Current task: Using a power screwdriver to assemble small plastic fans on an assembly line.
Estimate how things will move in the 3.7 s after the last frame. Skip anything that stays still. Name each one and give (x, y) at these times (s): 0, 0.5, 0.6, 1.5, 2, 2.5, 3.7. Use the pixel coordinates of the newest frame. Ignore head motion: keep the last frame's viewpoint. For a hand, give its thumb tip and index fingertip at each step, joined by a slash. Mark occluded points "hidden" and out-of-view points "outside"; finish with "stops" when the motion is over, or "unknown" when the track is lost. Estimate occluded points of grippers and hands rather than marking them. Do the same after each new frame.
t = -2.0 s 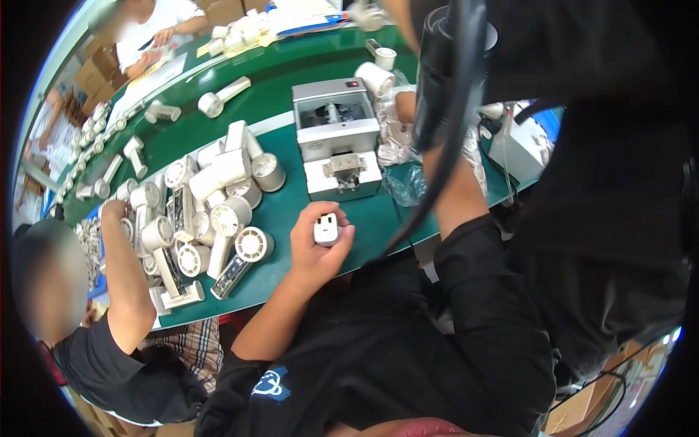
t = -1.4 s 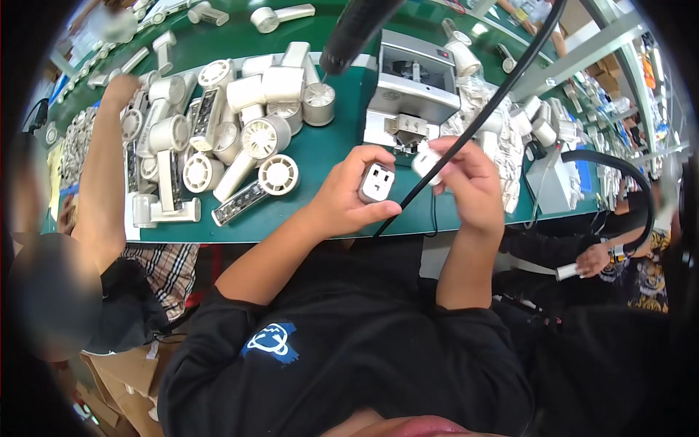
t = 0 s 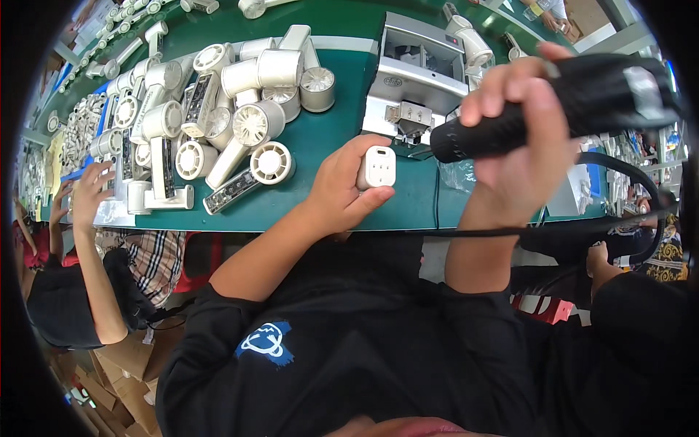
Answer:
black electric screwdriver: (552, 107) (548, 117) (544, 110) (550, 157) (553, 177) (553, 179) (365, 35)
small white end cap: (380, 166) (380, 168) (379, 168) (384, 169) (389, 172) (395, 175) hidden
left hand: (393, 190)/(383, 142) (397, 196)/(385, 140) (396, 198)/(383, 140) (399, 209)/(385, 144) (403, 213)/(391, 147) (407, 217)/(395, 150) (314, 10)/(315, 0)
right hand: (517, 83)/(535, 45) (504, 88)/(506, 16) (503, 94)/(501, 14) (554, 161)/(555, 60) (562, 175)/(561, 55) (558, 176)/(557, 63) (556, 96)/(550, 81)

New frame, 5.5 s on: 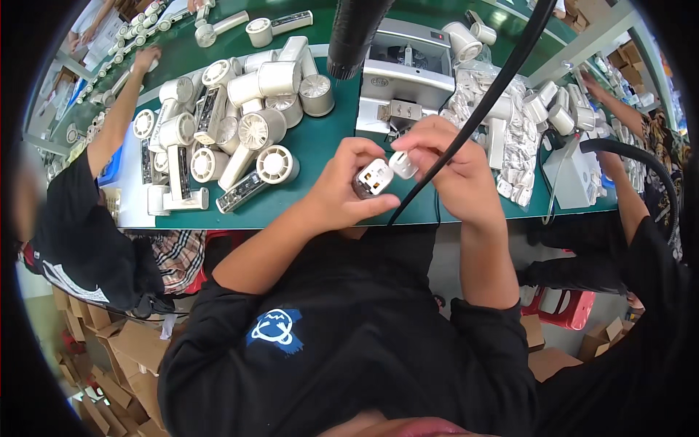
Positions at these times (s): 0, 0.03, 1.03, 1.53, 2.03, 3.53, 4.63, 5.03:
black electric screwdriver: (355, 33) (355, 33) (479, 62) (526, 86) (535, 73) (564, 53) outside outside
white handheld fan: (372, 179) (374, 180) (366, 162) (383, 160) (373, 161) outside hidden hidden
white handheld fan: (497, 129) (497, 129) (497, 129) hidden hidden hidden (476, 168) (372, 173)
small white end cap: (403, 164) (401, 161) (365, 157) (382, 155) (373, 155) outside hidden hidden
left hand: (394, 198)/(381, 143) (394, 205)/(386, 145) (378, 180)/(368, 132) (394, 180)/(383, 133) (387, 180)/(377, 134) (412, 9)/outside (239, 70)/(242, 62) (381, 202)/(381, 152)
right hand: (416, 149)/(405, 135) (411, 149)/(398, 138) (413, 78)/(429, 43) (460, 74)/outside (453, 62)/(473, 12) (519, 54)/(526, 15) (476, 185)/(500, 139) (430, 151)/(424, 121)

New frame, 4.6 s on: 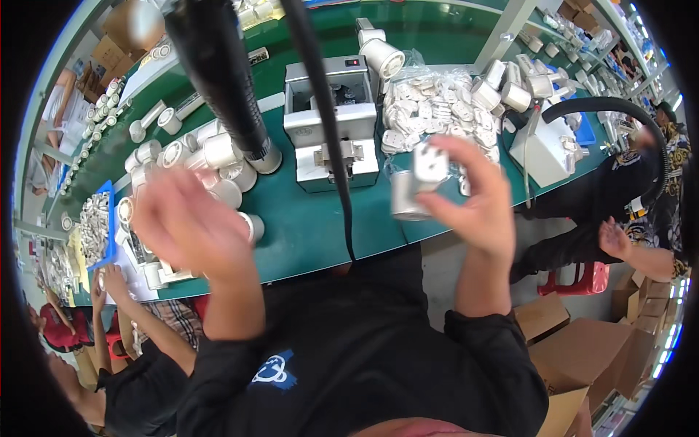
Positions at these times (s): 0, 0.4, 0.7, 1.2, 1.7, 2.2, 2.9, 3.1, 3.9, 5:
black electric screwdriver: (221, 76) (221, 76) (221, 76) (221, 76) (221, 76) (355, 84) (244, 165) (219, 177) (375, 80) (326, 133)
white handheld fan: (422, 180) (336, 213) (324, 215) (325, 205) (335, 222) (318, 217) (339, 213) (339, 214) (318, 217) (335, 217)
small white end cap: hidden hidden hidden (334, 191) (346, 214) (325, 212) (348, 209) (350, 210) (324, 213) (346, 213)
left hand: (178, 165)/(179, 157) (351, 237)/(337, 190) (346, 231)/(335, 189) (355, 225)/(341, 181) (361, 242)/(353, 198) (342, 235)/(326, 190) (365, 230)/(346, 188) (369, 233)/(347, 189) (347, 241)/(319, 190) (365, 243)/(342, 193)
right hand: (426, 197)/(434, 145) (374, 178)/(361, 152) (413, 88)/(415, 89) (344, 186)/(337, 178) (291, 122)/(326, 34) (338, 89)/(343, 71) (406, 99)/(347, 41) (395, 114)/(345, 53) (336, 99)/(341, 78) (499, 186)/(444, 52)

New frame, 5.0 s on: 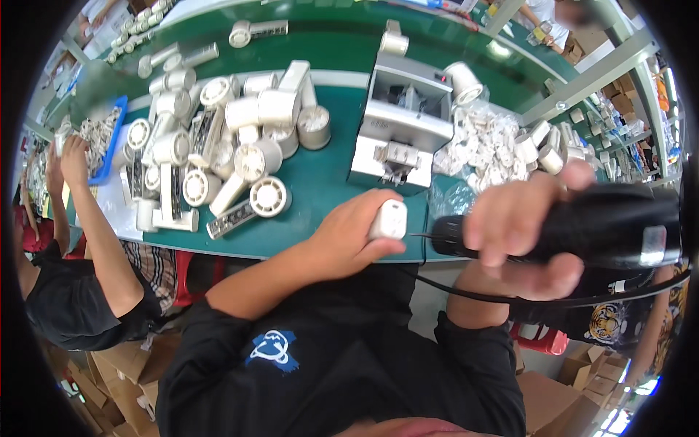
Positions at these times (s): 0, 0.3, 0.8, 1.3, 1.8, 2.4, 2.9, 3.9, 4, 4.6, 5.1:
black electric screwdriver: (562, 229) (582, 139) (391, 64) (391, 64) (391, 64) (391, 64) (391, 64) (482, 111) (469, 119) (468, 190) (488, 151)
white handheld fan: (387, 222) (307, 20) hidden hidden hidden hidden hidden hidden hidden hidden hidden
white handheld fan: (393, 39) (393, 39) (393, 39) (389, 38) outside (343, 226) (351, 223) (348, 210) (344, 213) (368, 209) (375, 204)
small white end cap: hidden hidden hidden hidden hidden (437, 224) (367, 213) (355, 204) (352, 206) (379, 206) (382, 204)
left hand: (402, 255)/(395, 199) outside (330, 32)/(328, 20) (394, 36)/(377, 28) outside (357, 228)/(350, 194) (374, 241)/(373, 193) (355, 238)/(361, 178) (356, 237)/(359, 179) (389, 229)/(387, 183) (392, 235)/(384, 179)
right hand: (574, 274)/(579, 158) (556, 157)/(557, 112) (489, 135)/(485, 128) (467, 133)/(468, 130) (471, 135)/(469, 131) (448, 224)/(445, 203) (379, 215)/(382, 200) (454, 104)/(458, 83) (442, 112)/(447, 93) (554, 203)/(515, 103) (536, 160)/(501, 91)

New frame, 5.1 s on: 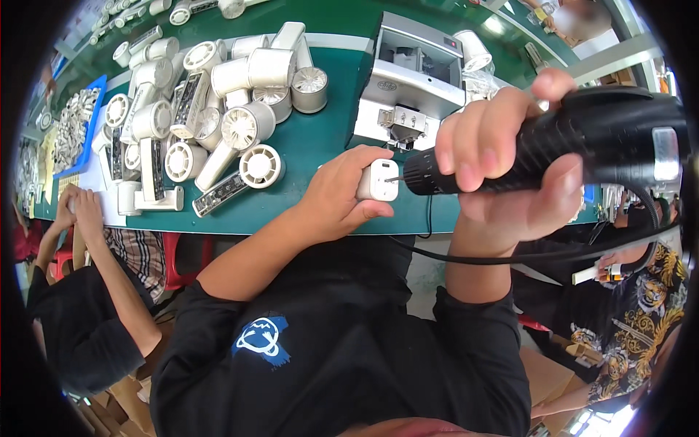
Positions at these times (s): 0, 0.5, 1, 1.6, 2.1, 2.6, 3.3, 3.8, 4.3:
black electric screwdriver: (552, 144) (484, 86) (513, 258) (467, 164) (427, 155) (619, 184) (673, 275) stops
white handheld fan: (378, 181) (356, 177) (372, 196) (380, 188) (374, 191) (367, 195) outside hidden hidden
small white end cap: (383, 179) (359, 174) (380, 194) (389, 187) (381, 189) (369, 192) hidden hidden hidden
left hand: (394, 214)/(385, 151) (374, 212)/(362, 146) (387, 234)/(381, 163) (395, 231)/(389, 159) unknown
right hand: (583, 155)/(545, 69) (453, 82)/(461, 63) (573, 305)/(582, 156) (588, 263)/(572, 108) (562, 282)/(569, 141) (615, 207)/(613, 118) (620, 372)/(626, 357) (580, 417)/outside (407, 271)/(407, 258)

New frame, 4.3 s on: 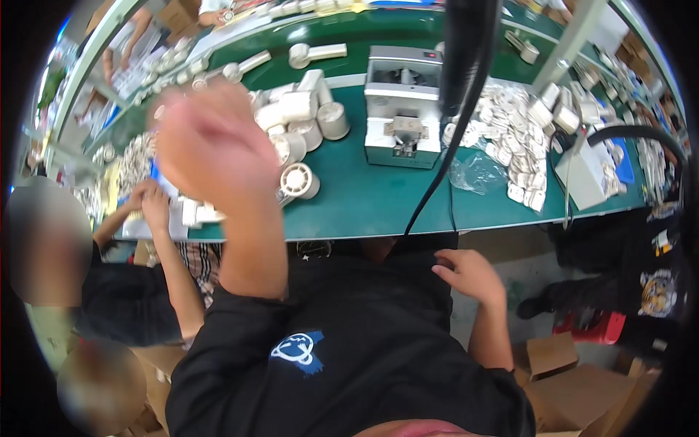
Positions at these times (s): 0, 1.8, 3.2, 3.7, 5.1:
white handheld fan: (522, 48) (522, 48) (495, 40) (526, 51) (356, 190)
left hand: (208, 101)/(230, 127) (372, 209)/(363, 214) (371, 233)/(360, 236) (370, 218)/(369, 210) (374, 211)/(357, 165)
right hand: (441, 273)/(442, 262) (437, 99)/(449, 89) (499, 46)/(513, 36) (534, 59)/(540, 59) (518, 142)/(528, 128)

